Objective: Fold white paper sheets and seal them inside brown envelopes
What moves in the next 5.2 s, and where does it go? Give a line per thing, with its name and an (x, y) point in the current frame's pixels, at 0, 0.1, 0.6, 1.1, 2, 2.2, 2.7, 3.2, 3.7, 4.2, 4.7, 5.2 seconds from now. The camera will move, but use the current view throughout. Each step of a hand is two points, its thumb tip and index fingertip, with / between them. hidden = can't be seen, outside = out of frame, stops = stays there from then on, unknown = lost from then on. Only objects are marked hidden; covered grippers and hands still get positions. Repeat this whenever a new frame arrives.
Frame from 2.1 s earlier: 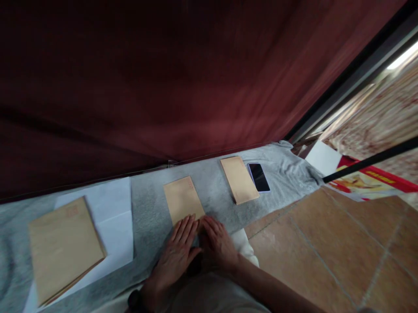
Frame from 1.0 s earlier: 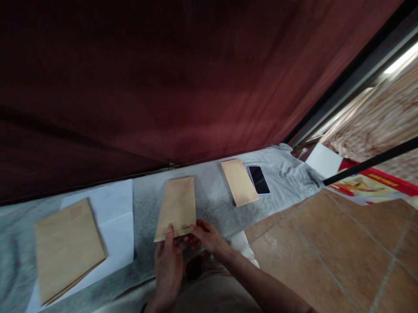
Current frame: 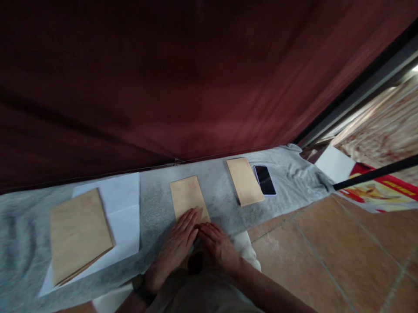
brown envelope: (189, 203) (189, 201) (191, 208) (190, 203) (188, 203) (190, 203) (179, 196) (213, 181) (239, 178) (245, 178) stops
left hand: (195, 231)/(200, 214) (194, 220)/(199, 204) (199, 201)/(203, 188) (199, 237)/(205, 218) (187, 232)/(176, 217) (188, 231)/(164, 218) (194, 220)/(185, 216) (213, 212)/(211, 206) (242, 199)/(238, 197) (246, 195)/(239, 194) (245, 197)/(234, 187) (242, 198)/(233, 186)
right hand: (203, 244)/(194, 232) (202, 247)/(194, 232) (203, 248)/(194, 232) (202, 247)/(194, 233) (206, 224)/(203, 220) (203, 224)/(201, 219) (204, 233)/(200, 212) (226, 208)/(218, 208) (261, 197)/(257, 200) (267, 195)/(264, 196) (265, 195)/(261, 196) (263, 195)/(261, 198)

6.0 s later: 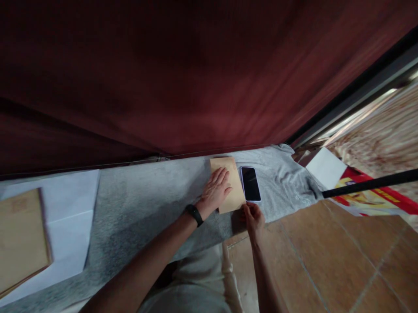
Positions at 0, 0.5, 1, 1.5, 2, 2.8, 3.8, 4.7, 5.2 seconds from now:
white paper sheet: (62, 221) (62, 221) (62, 221) (62, 221) (62, 221) (69, 221) (164, 205) (161, 207) (161, 208)
stack of brown envelopes: (20, 239) (20, 239) (20, 239) (20, 239) (21, 244) outside outside stops
brown envelope: hidden hidden hidden hidden hidden (38, 244) (46, 231) stops
left hand: (230, 188)/(229, 174) (233, 186)/(230, 171) (233, 190)/(231, 176) (81, 235)/(52, 225) (6, 265)/outside outside outside (158, 197)/(158, 182) (156, 186)/(155, 173)
right hand: (244, 204)/(244, 205) (244, 205)/(244, 206) (244, 205)/(246, 205) (220, 216)/(223, 208) (98, 229)/(98, 231) (106, 219)/(106, 223) (193, 207)/(195, 198) (163, 205)/(164, 192) (166, 184)/(170, 174)

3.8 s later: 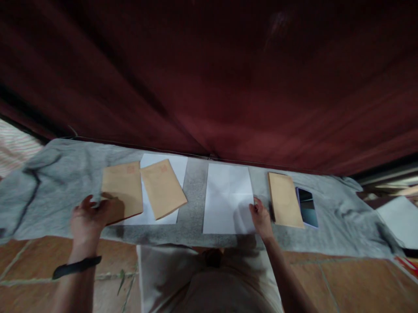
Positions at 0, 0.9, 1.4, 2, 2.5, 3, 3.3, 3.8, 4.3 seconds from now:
left hand: (113, 198)/(115, 198) (225, 188)/(225, 177) (225, 179)/(225, 169) (221, 178)/(215, 167) (221, 214)/(220, 197) (218, 220)/(215, 201) (226, 225)/(227, 208) (229, 199)/(226, 186) (216, 203)/(210, 188)
right hand: (252, 207)/(252, 200) (229, 196)/(230, 186) (234, 180)/(235, 173) (238, 178)/(243, 170) (230, 215)/(234, 200) (240, 217)/(245, 202) (231, 213)/(232, 200) (232, 201)/(232, 188) (239, 203)/(245, 190)

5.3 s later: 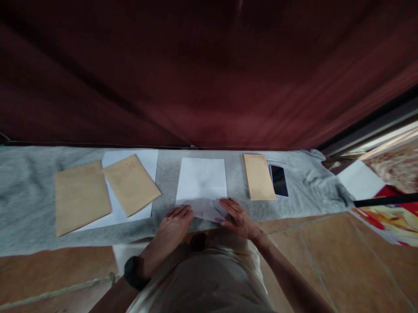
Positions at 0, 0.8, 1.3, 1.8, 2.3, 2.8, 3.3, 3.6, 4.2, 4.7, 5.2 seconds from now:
white paper sheet: (202, 190) (203, 194) (203, 182) (203, 179) stops
left hand: (187, 218)/(194, 215) (183, 215)/(189, 212) (183, 185)/(182, 189) (184, 178)/(180, 181) (185, 177)/(181, 180) (185, 177)/(181, 180) (194, 178)/(193, 169) (205, 179)/(203, 168) (197, 178)/(194, 166) (191, 177)/(185, 166) (197, 178)/(193, 166)
right hand: (222, 223)/(218, 203) (227, 215)/(222, 212) (225, 181)/(224, 187) (224, 177)/(226, 181) (224, 174)/(226, 173) (208, 182)/(211, 171) (208, 183)/(212, 171) (211, 182)/(212, 172) (208, 179)/(211, 168) (219, 177)/(223, 167) (205, 180)/(207, 170)

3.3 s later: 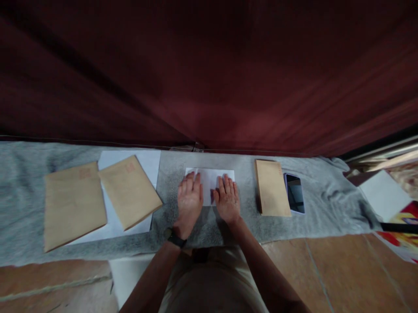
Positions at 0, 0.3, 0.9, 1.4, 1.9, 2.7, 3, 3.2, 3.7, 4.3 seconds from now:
white paper sheet: (208, 186) (210, 186) (210, 187) (211, 186) (208, 186) (211, 186) (210, 187) (211, 186) (217, 186) (209, 197)
left hand: (201, 186)/(199, 175) (212, 187)/(210, 174) (203, 185)/(200, 171) (197, 185)/(190, 171) (203, 186)/(199, 172) (195, 193)/(190, 178) (193, 195)/(189, 180) (193, 196)/(190, 182) (203, 204)/(203, 200) (191, 204)/(194, 193)
right hand: (215, 192)/(220, 178) (218, 190)/(220, 178) (216, 186)/(219, 174) (227, 185)/(232, 174) (212, 188)/(214, 176) (232, 188)/(236, 177) (233, 185)/(233, 180) (231, 187)/(231, 185) (230, 198)/(229, 197) (221, 204)/(214, 199)

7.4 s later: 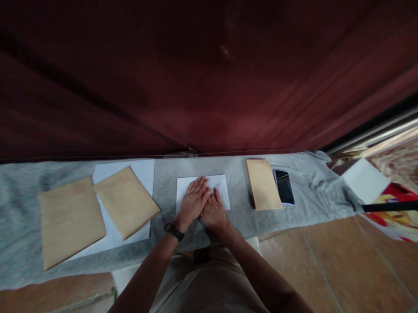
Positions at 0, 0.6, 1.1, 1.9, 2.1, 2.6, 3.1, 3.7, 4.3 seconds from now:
left hand: (209, 192)/(210, 182) (205, 192)/(204, 179) (196, 195)/(195, 180) (194, 192)/(186, 179) (203, 192)/(198, 179) (205, 191)/(201, 179) (200, 194)/(193, 180) stops
right hand: (199, 207)/(197, 192) (206, 221)/(203, 206) (197, 192)/(195, 181) (211, 190)/(216, 177) (213, 190)/(216, 178) (214, 189)/(216, 177) (214, 189)/(215, 177) (206, 210)/(201, 199) (203, 188)/(200, 179)

